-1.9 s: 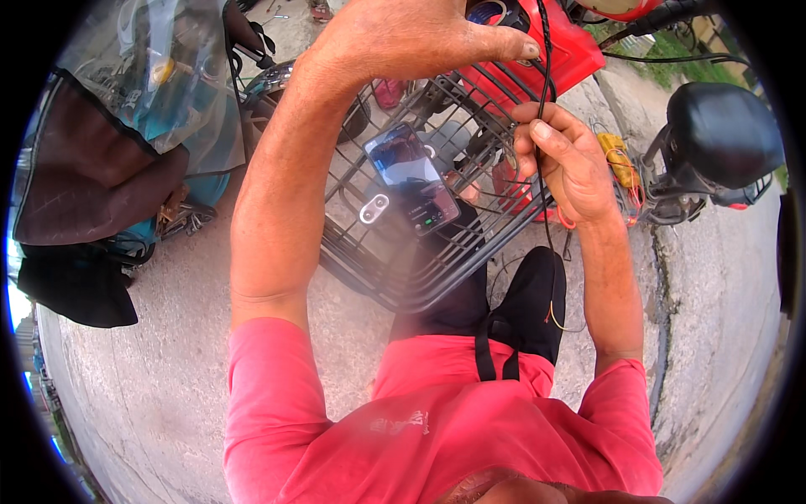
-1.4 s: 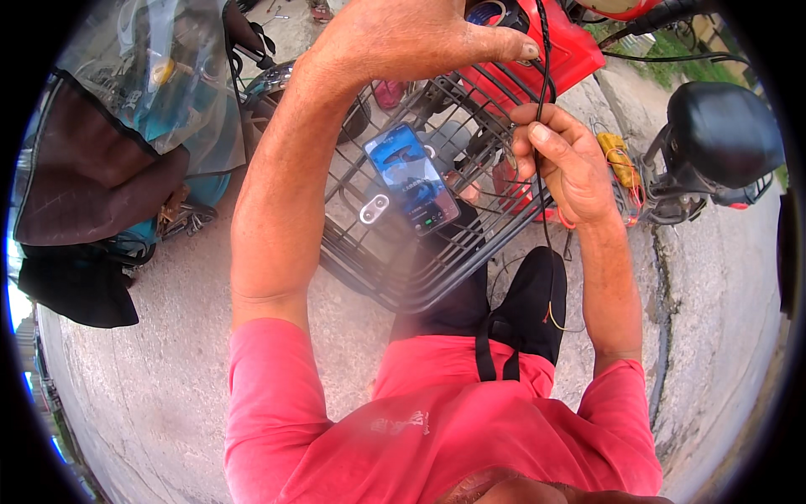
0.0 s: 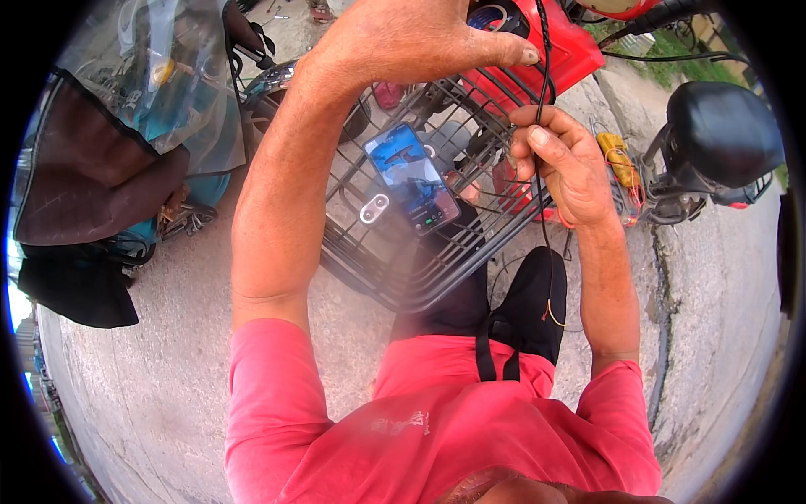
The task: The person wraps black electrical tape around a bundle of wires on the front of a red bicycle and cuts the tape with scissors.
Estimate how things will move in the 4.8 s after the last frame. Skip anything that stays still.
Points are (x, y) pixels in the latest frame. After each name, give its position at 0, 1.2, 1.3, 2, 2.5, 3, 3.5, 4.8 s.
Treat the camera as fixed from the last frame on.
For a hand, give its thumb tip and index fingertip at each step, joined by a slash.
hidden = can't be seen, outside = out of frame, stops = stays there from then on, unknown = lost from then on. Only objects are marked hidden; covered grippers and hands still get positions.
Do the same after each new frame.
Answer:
black electrical tape roll: (494, 20) (494, 23) (493, 24) (495, 29) (496, 33) (495, 34) (495, 37) (495, 41)

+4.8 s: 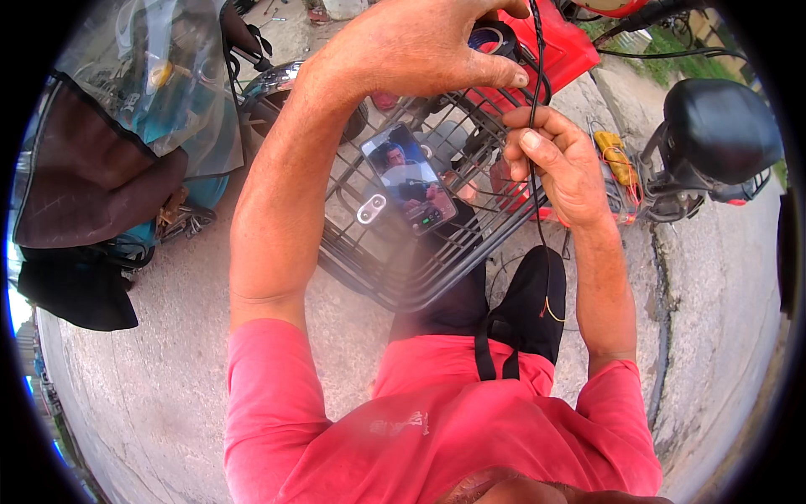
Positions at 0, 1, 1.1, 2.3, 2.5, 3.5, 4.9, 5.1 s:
black electrical tape roll: (489, 40) (491, 45) (490, 45) (490, 52) (490, 52) (491, 56) stops
left hand: (525, 76)/(520, 9) (517, 71)/(512, 14) (520, 73)/(515, 15) (525, 79)/(514, 31) (520, 78)/(511, 30) (517, 81)/(512, 31) (521, 86)/(516, 39) (520, 86)/(516, 41)

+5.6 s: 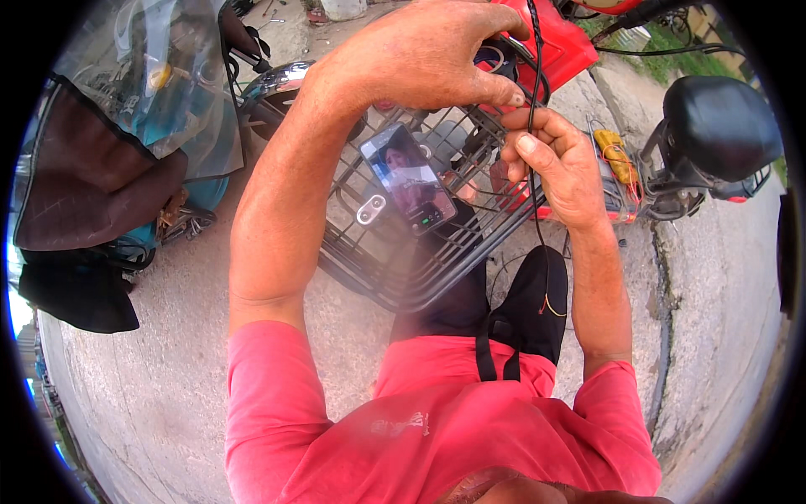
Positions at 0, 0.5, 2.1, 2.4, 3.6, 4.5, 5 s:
black electrical tape roll: (490, 59) (490, 61) (493, 67) (492, 67) (492, 71) stops
left hand: (518, 85)/(512, 42) (520, 89)/(510, 43) (519, 98)/(516, 51) (517, 98)/(514, 49) (521, 105)/(512, 55) (519, 104)/(517, 55) (513, 114)/(512, 55)

